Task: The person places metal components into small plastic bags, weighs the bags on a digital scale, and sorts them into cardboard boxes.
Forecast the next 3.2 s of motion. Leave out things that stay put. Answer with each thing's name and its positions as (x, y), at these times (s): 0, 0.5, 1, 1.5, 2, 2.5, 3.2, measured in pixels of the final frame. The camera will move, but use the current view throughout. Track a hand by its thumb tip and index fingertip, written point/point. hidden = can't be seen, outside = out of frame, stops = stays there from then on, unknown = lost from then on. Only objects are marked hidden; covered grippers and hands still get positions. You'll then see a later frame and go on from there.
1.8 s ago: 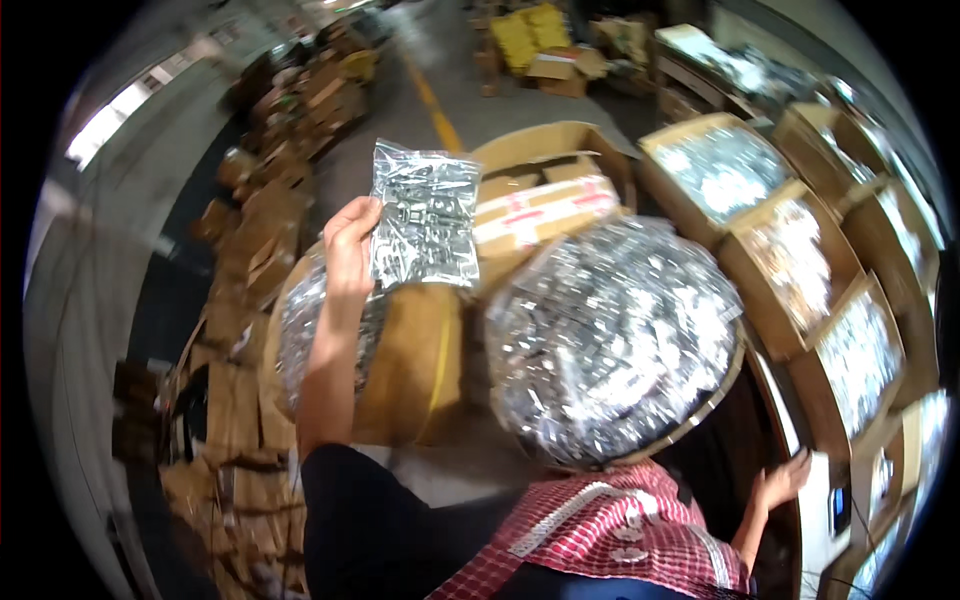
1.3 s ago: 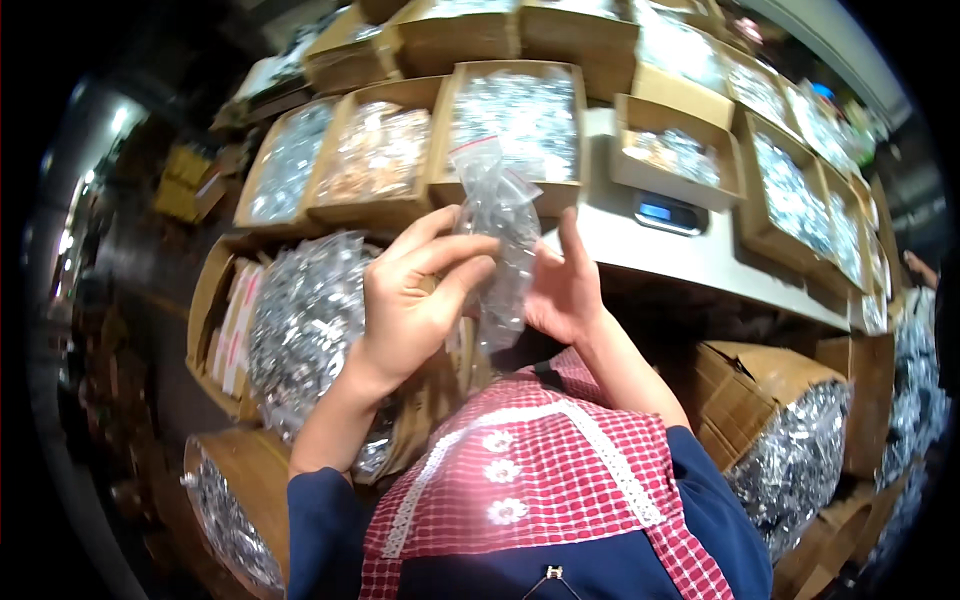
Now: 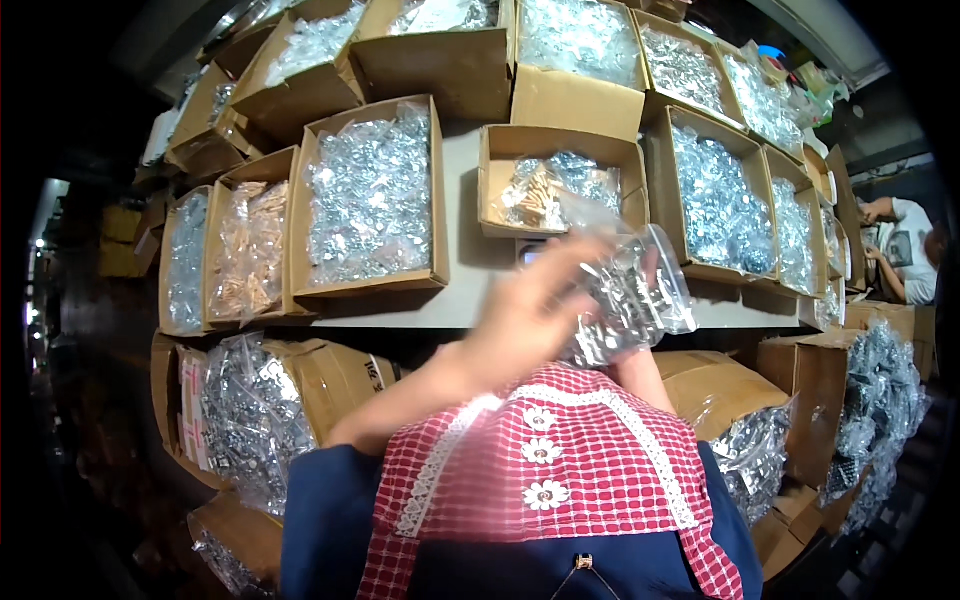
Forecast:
clear zip bag of metal hinges: (627, 295) (676, 226) (563, 192) (563, 192) (563, 192) (563, 192) (644, 166)
small shallow cardboard tray: (562, 181) (562, 181) (562, 181) (562, 181) (562, 181) (562, 181) (656, 163)
left hand: (581, 296)/(602, 249) (640, 313)/(671, 249) (393, 245)/(394, 226) (337, 266)/(333, 247) (267, 271)/(255, 241) (260, 223)/(257, 207) (414, 174)/(396, 145)
right hand: (656, 253)/(581, 240) (710, 169)/(687, 152) (674, 199)/(677, 180) (715, 232)/(727, 218) (708, 232)/(720, 216) (659, 217)/(659, 212) (715, 251)/(689, 229)

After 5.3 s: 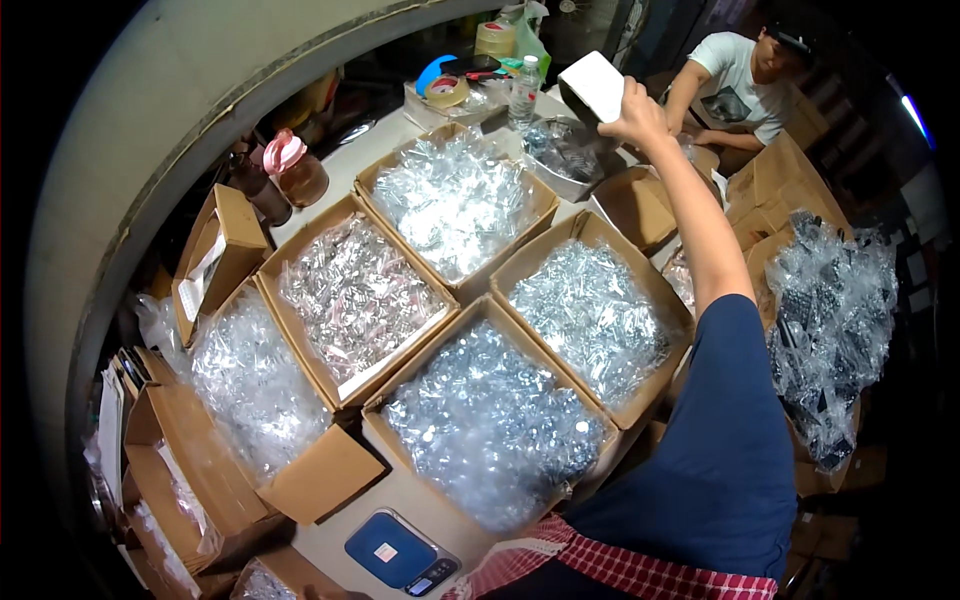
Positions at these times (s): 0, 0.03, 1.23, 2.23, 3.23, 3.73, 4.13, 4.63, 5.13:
small shallow cardboard tray: (594, 90) (599, 88) (368, 551) (379, 554) stops
small packets of white and metal fittings: hidden hidden hidden (156, 538) (138, 473) (193, 443) (192, 512) (371, 549) (394, 547)
left hand: (319, 594)/(306, 592) (320, 593)/(307, 593) outside (153, 549)/(148, 547) (138, 497)/(138, 499) (186, 463)/(189, 457) (174, 543)/(183, 538) outside/(356, 580) (310, 410)/(295, 389)
right hand: (603, 126)/(626, 85) (609, 124)/(634, 83) (418, 529)/(402, 479) (549, 420)/(538, 395) (525, 456)/(514, 435) (504, 467)/(493, 451) (494, 479)/(484, 465) (475, 500)/(467, 493) (470, 515)/(455, 509)

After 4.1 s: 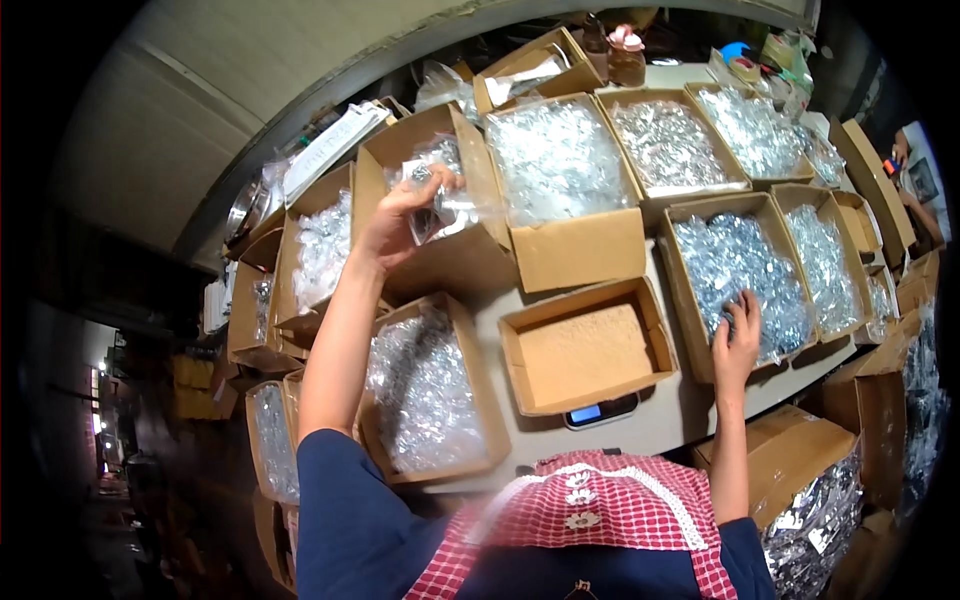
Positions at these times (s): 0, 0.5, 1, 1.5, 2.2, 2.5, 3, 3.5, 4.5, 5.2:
small packets of white and metal fittings: (438, 199) (586, 335) (602, 350) stops
small clear packets of silver fasteners: hidden hidden (581, 201) (577, 153) (641, 160) (646, 172) (595, 320) (577, 332) (549, 351) (549, 351)
small packets of bluish metal screws: hidden hidden hidden hidden hidden hidden hidden (775, 158) (806, 239) (745, 239)
left hand: (433, 178)/(442, 187) (601, 316)/(617, 311) (587, 211)/(577, 192) (570, 143)/(583, 134) (653, 157)/(647, 158) (654, 168)/(647, 168) (607, 317)/(609, 310) (585, 287)/(589, 281) (525, 345)/(526, 336) (481, 385)/(481, 379)
right hand: (729, 323)/(729, 306) (712, 329)/(709, 319) (704, 338)/(698, 324) (696, 348)/(689, 334) (693, 354)/(687, 340) (759, 260)/(750, 246) (746, 170)/(752, 150) (775, 154)/(771, 150) (801, 236)/(802, 231) (743, 247)/(748, 240)

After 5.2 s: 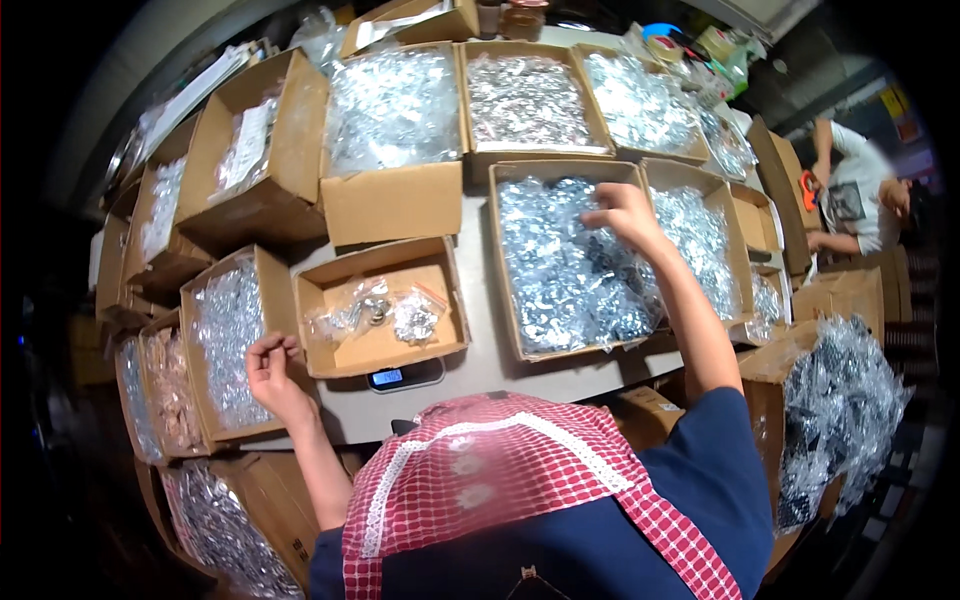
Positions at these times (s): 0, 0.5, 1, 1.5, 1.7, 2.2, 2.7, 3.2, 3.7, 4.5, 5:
small packets of bluish metal screws: (600, 210) (412, 265) (434, 290) (434, 290) (434, 290) (434, 290) (434, 290) (434, 290) (434, 290) hidden hidden
small packets of wooden dowels and screws: hidden hidden (230, 282) (180, 341) (166, 339) (182, 344) (127, 388) (130, 426) (129, 388) (400, 307) (400, 307)
left hand: (275, 343)/(274, 337) (223, 353)/(211, 343) (235, 280)/(218, 278) (170, 333)/(169, 329) (169, 336)/(163, 329) (186, 349)/(175, 337) (120, 383)/(121, 378) (123, 413)/(128, 411) (115, 353)/(120, 374) (191, 359)/(195, 340) (187, 534)/(180, 526)
right hand: (586, 217)/(596, 211) (418, 272)/(411, 249) (587, 281)/(590, 259) (607, 275)/(609, 256) (609, 273)/(615, 254) (608, 276)/(617, 254) (602, 282)/(609, 263) (600, 274)/(607, 258) (582, 295)/(589, 277) (554, 307)/(558, 287) (579, 287)/(589, 267)

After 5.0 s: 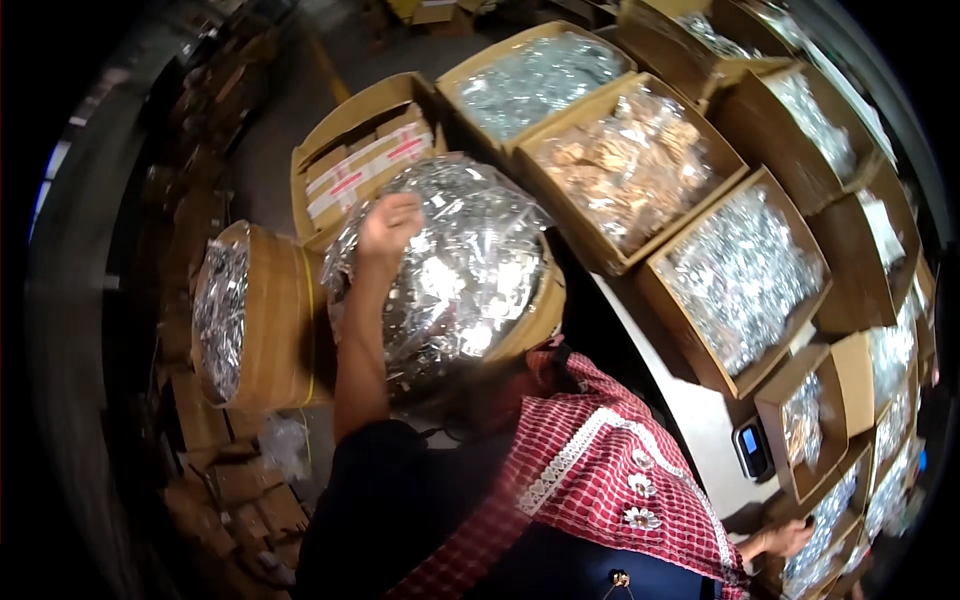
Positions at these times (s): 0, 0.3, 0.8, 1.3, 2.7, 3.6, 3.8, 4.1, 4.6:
clear zip bags of metal hinges and plates: hidden hidden (231, 332) (231, 334) (454, 227) (802, 419) (792, 415) (803, 413) (813, 422)
left hand: (419, 216)/(418, 198) (353, 234)/(343, 220) (260, 326)/(221, 315) (233, 329)/(228, 334) (409, 180)/(423, 174) (876, 384)/(861, 384) (856, 399)/(855, 413) (877, 361)/(873, 364) (780, 286)/(774, 281)
right hand: (808, 522)/(817, 519) (826, 449)/(834, 446) (794, 328)/(802, 322) (792, 317)/(800, 315) (799, 508)/(802, 513) (782, 503)/(806, 505) (778, 500)/(803, 501) (778, 499)/(792, 493) (805, 540)/(807, 534)

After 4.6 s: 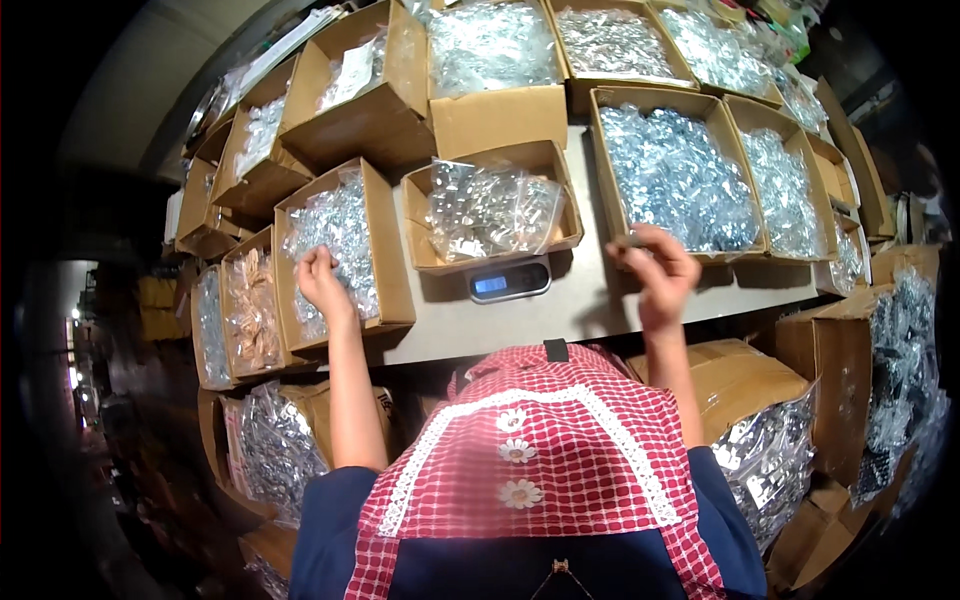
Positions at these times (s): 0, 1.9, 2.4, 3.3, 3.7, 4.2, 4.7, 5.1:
left hand: (321, 246)/(322, 247) (322, 267)/(327, 269) (321, 267)/(325, 268) (321, 271)/(326, 271) stops

